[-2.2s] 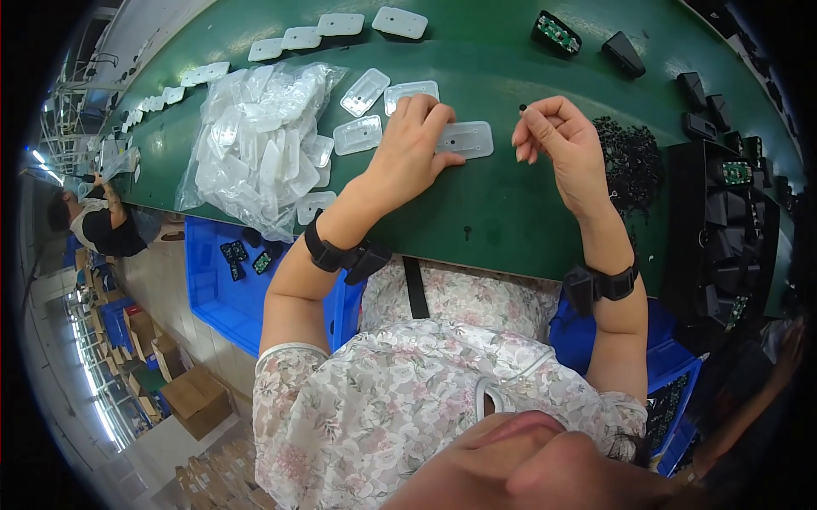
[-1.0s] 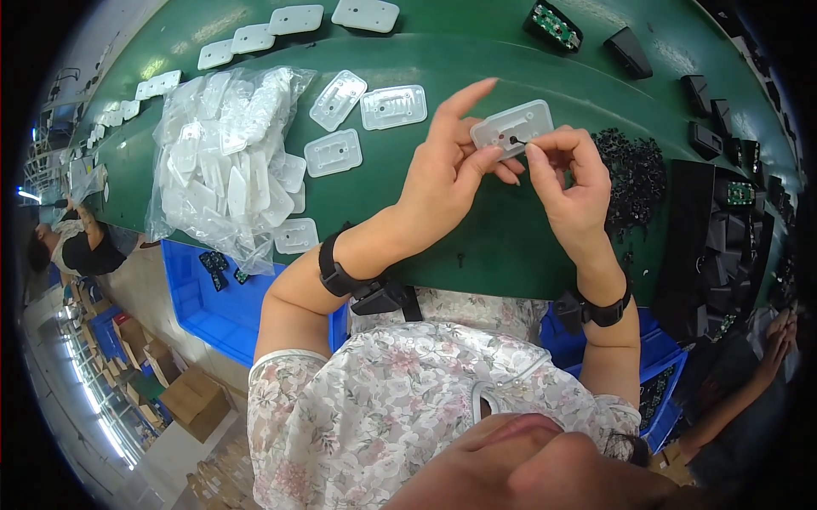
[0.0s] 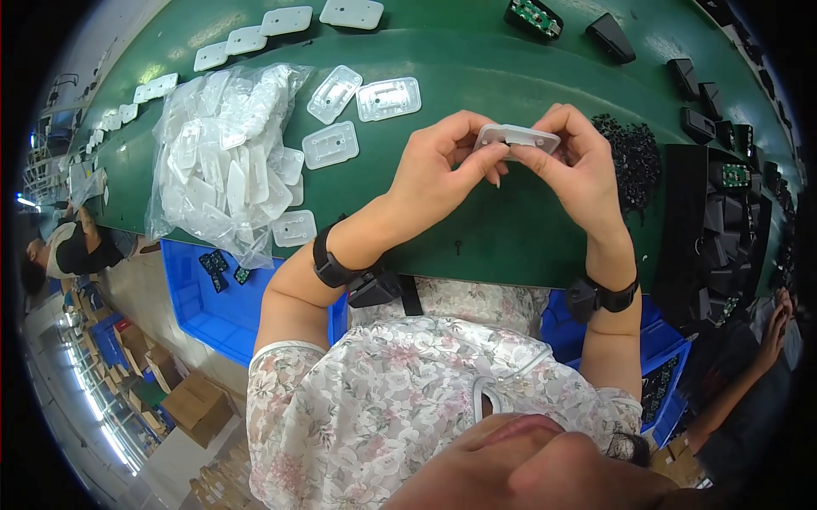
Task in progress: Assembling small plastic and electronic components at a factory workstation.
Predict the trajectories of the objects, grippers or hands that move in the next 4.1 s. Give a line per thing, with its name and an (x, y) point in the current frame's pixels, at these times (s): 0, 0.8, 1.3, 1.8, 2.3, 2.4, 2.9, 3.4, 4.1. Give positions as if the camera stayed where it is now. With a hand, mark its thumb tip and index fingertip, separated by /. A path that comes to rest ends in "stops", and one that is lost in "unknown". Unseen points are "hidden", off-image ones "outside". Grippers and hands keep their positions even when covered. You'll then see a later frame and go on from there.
translucent white plastic cover: (517, 138) (484, 125) (486, 131) (489, 143) (492, 155) (489, 151) (484, 152) (465, 100) (438, 38)
small black button: (507, 143) (496, 134) (490, 129) hidden hidden hidden hidden hidden hidden
black housing with circuit board: (534, 18) (534, 17) (515, 101) (492, 128) (494, 134) (491, 129) (487, 128) (493, 135) hidden
left hand: (500, 148)/(501, 134) (489, 144)/(477, 103) (456, 125)/(474, 83) (427, 137)/(476, 110) (447, 154)/(477, 121) (450, 154)/(474, 120) (436, 140)/(473, 106) (453, 146)/(481, 114) (419, 66)/(404, 49)
right hand: (517, 150)/(532, 137) (529, 19)/outside (538, 119)/(537, 85) (511, 144)/(500, 110) (514, 144)/(493, 116) (513, 142)/(492, 114) (503, 138)/(488, 109) (504, 150)/(493, 122) (443, 7)/outside

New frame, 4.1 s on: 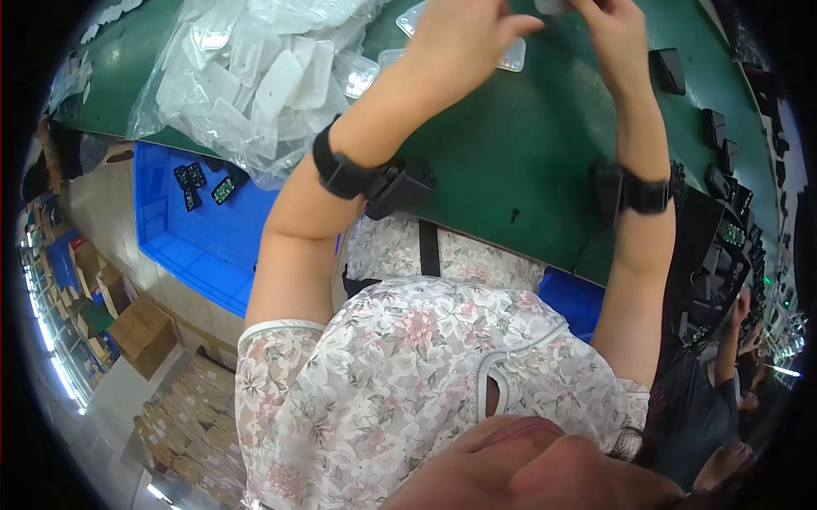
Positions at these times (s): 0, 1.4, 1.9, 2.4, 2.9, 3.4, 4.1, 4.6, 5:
translucent white plastic cover: (415, 18) (596, 120) (588, 117) (586, 111) (587, 95) (599, 110) (602, 110) (604, 120) (578, 93)
small black button: hidden hidden hidden (613, 109) (584, 103) (583, 107) (581, 113) (571, 95) (563, 83)
left hand: (538, 23)/outside (574, 105)/(606, 91) (568, 101)/(589, 89) (569, 97)/(588, 92) (563, 102)/(575, 99) (556, 121)/(594, 113) (576, 116)/(576, 110) (576, 117)/(577, 114) (552, 64)/(557, 63)
right hand: outside (637, 153)/(645, 152) (649, 160)/(653, 158) (633, 118)/(629, 101) (594, 117)/(591, 109) (597, 131)/(590, 129) (587, 123)/(594, 127) (589, 128)/(603, 121) (615, 71)/(625, 62)

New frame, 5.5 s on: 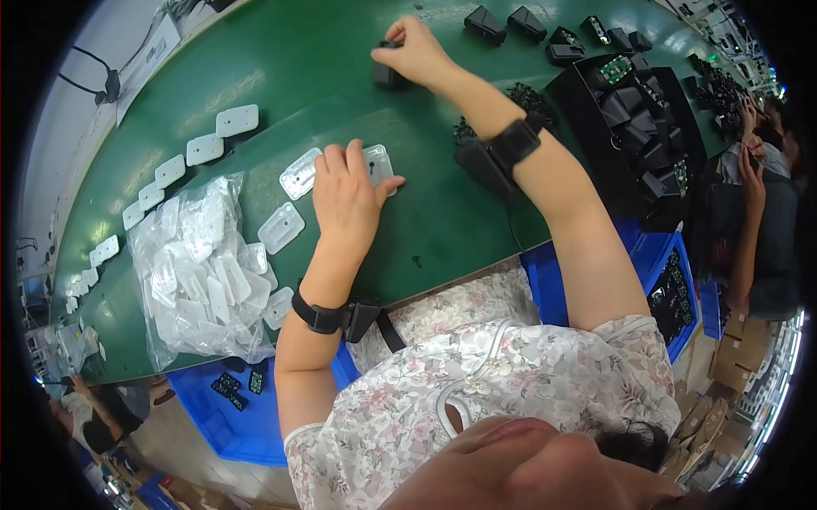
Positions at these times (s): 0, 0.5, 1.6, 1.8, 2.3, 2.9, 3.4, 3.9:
translucent white plastic cover: (377, 168) (370, 157) (364, 155) (363, 155) (351, 142) (309, 82) (282, 91) (271, 94)
black housing with circuit board: (392, 66) (399, 87) (384, 149) (360, 144) (373, 135) (323, 80) (291, 102) (276, 109)
translucent white plastic cover: (301, 173) (301, 173) (301, 173) (301, 173) (301, 173) (301, 173) (314, 169) (317, 168)
left hand: (386, 173)/(358, 143) (363, 167)/(370, 136) (381, 175)/(363, 148) (374, 154)/(358, 142) (362, 139)/(368, 134) (353, 165)/(338, 153) (318, 187)/(295, 172) (316, 178)/(299, 160)
right hand: (378, 45)/(387, 31) (415, 89)/(397, 61) (408, 147)/(373, 126) (386, 134)/(368, 107) (372, 113)/(361, 83) (319, 67)/(314, 56) (275, 93)/(276, 91) (377, 64)/(382, 49)

